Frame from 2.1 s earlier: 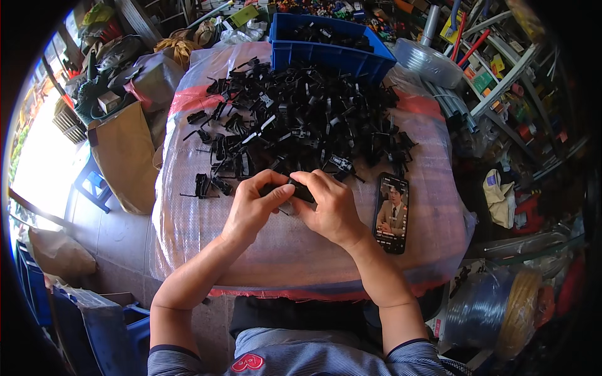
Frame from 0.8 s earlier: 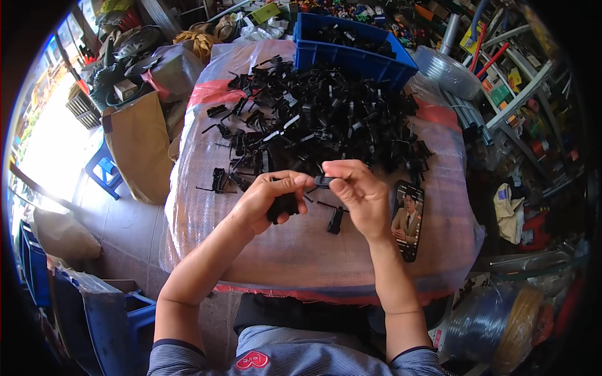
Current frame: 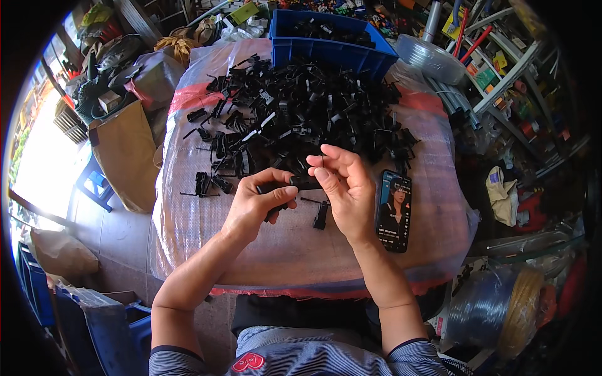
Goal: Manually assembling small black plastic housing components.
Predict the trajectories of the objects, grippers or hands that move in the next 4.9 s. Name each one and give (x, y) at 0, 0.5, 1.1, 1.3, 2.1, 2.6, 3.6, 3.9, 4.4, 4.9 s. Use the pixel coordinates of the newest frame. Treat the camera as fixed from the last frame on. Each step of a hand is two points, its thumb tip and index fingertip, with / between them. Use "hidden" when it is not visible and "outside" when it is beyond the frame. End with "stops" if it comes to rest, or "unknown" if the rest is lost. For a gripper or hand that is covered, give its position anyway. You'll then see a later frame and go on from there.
black plastic housing: (271, 209) (272, 208) (266, 208) (263, 205) (250, 192) (242, 184) (268, 189) (270, 190) (280, 210) (269, 193)
black plastic housing: (305, 182) (295, 190) (296, 191) (288, 182) (285, 181) (250, 175) hidden hidden hidden hidden
black plastic housing: (321, 215) (321, 215) hidden hidden hidden (309, 204) (301, 179) (302, 181) (305, 192) (297, 182)
left hand: (293, 186)/(291, 182) (295, 197)/(291, 185) (285, 182)/(289, 187) (290, 185)/(291, 187) (290, 185)/(281, 183) (232, 148)/(245, 159) (298, 192)/(296, 178) (299, 192)/(295, 185) (299, 200)/(298, 185) (292, 192)/(289, 178)
right hand: (318, 171)/(319, 150) (307, 187)/(301, 188) (295, 197)/(293, 174) (297, 194)/(294, 171) (297, 191)/(294, 170) (305, 206)/(307, 195) (315, 175)/(321, 167) (314, 176)/(319, 163) (313, 187)/(314, 191) (303, 184)/(300, 183)

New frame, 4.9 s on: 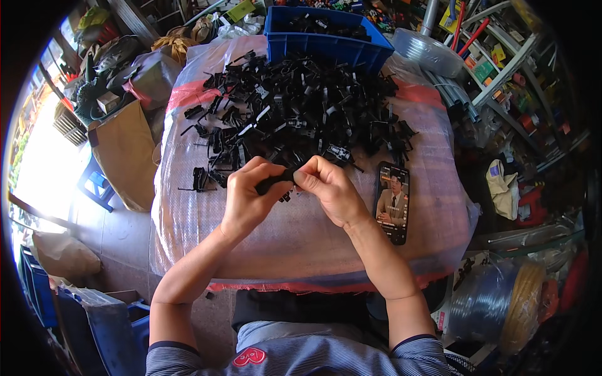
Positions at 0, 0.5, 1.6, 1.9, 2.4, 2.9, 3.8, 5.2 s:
black plastic housing: (263, 187) (264, 203) (259, 44) hidden hidden hidden hidden hidden
black plastic housing: (290, 175) (295, 183) (276, 24) hidden hidden hidden hidden hidden
black plastic housing: hidden hidden hidden hidden (291, 157) (292, 167) (293, 183) (256, 173)
left hand: (286, 185)/(283, 171) (282, 180)/(282, 187) (264, 21)/(266, 28) outside/(318, 7) (276, 152)/(277, 150) (282, 174)/(285, 170) (289, 190)/(289, 175) (272, 188)/(275, 154)
right hand: (297, 177)/(295, 176) (293, 197)/(289, 172) (298, 203)/(293, 188) (286, 205)/(292, 196) (296, 171)/(295, 151) (310, 156)/(307, 145) (301, 172)/(297, 169) (310, 180)/(300, 164)

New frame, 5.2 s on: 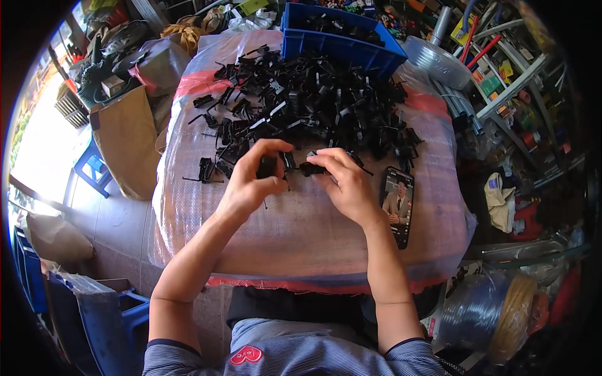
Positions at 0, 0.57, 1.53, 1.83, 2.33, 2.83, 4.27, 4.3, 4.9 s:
black plastic housing: (267, 168) (271, 176) (273, 178) (279, 194) (263, 166) (278, 179) (262, 188) (261, 187) (267, 178)
black plastic housing: (312, 168) (307, 173) (301, 174) (299, 182) (295, 175) (307, 184) hidden hidden hidden
black plastic housing: hidden (308, 204) (308, 204) (308, 204) hidden hidden (297, 181) (297, 181) (304, 174)
left hand: (283, 185)/(288, 150) (297, 182)/(290, 174) (298, 185)/(290, 169) (298, 191)/(294, 177) (284, 166)/(282, 167) (298, 181)/(291, 178) (271, 157)/(283, 175) (269, 154)/(282, 174) (292, 177)/(294, 166)
right hand: (319, 180)/(311, 163) (327, 165)/(328, 150) (312, 174)/(310, 164) (312, 177)/(304, 177) (297, 196)/(296, 161) (303, 185)/(302, 169) (301, 188)/(299, 171) (300, 188)/(298, 172) (325, 164)/(329, 146)

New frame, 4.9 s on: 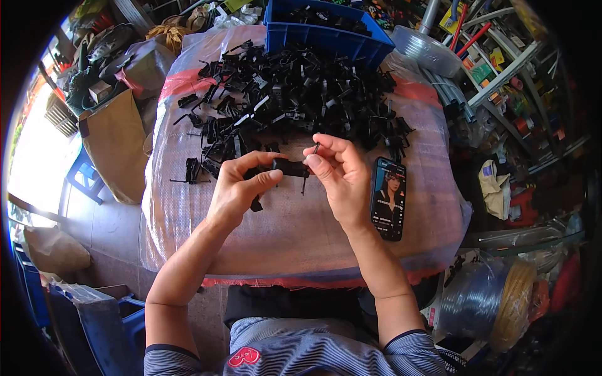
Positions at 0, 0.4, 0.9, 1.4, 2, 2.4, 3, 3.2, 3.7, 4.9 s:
black plastic housing: (254, 174) (255, 185) (256, 177) (239, 174) (219, 171) (222, 168) (227, 166) (232, 172) (260, 197) (261, 187)
black plastic housing: (292, 168) (282, 174) (284, 169) (290, 177) (235, 150) (243, 160) (236, 164) (244, 172) hidden hidden
black plastic housing: (256, 203) (256, 203) (256, 203) (256, 203) (256, 203) (256, 203) (273, 178) (279, 175) (292, 161) (282, 175)
left hand: (279, 172)/(281, 160) (283, 185)/(278, 170) (275, 171)/(273, 163) (284, 174)/(283, 174) (221, 133)/(242, 134) (216, 128)/(248, 132) (234, 141)/(239, 129) (241, 147)/(244, 130) (278, 168)/(287, 168) (284, 181)/(282, 169)
right hand: (312, 157)/(316, 138) (294, 172)/(290, 169) (292, 174)/(289, 167) (288, 181)/(289, 161) (306, 162)/(308, 142) (283, 180)/(280, 162) (286, 189)/(283, 182) (297, 167)/(301, 160) (305, 164)/(301, 154) (299, 169)/(295, 169)

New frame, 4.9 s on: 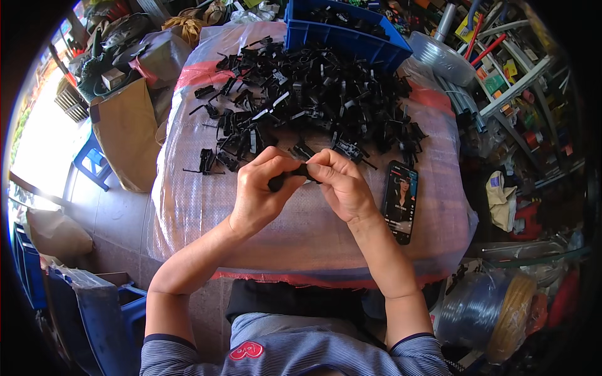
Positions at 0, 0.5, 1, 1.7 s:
black plastic housing: (277, 182) (260, 180) (278, 195) (182, 186)
black plastic housing: (303, 170) (295, 158) (303, 170) hidden
left hand: (300, 178)/(298, 166) (280, 150)/(281, 153) (300, 168)/(298, 170) (199, 160)/(195, 163)
right hand: (315, 167)/(311, 166) (301, 186)/(304, 149) (304, 178)/(302, 157) (310, 181)/(294, 168)

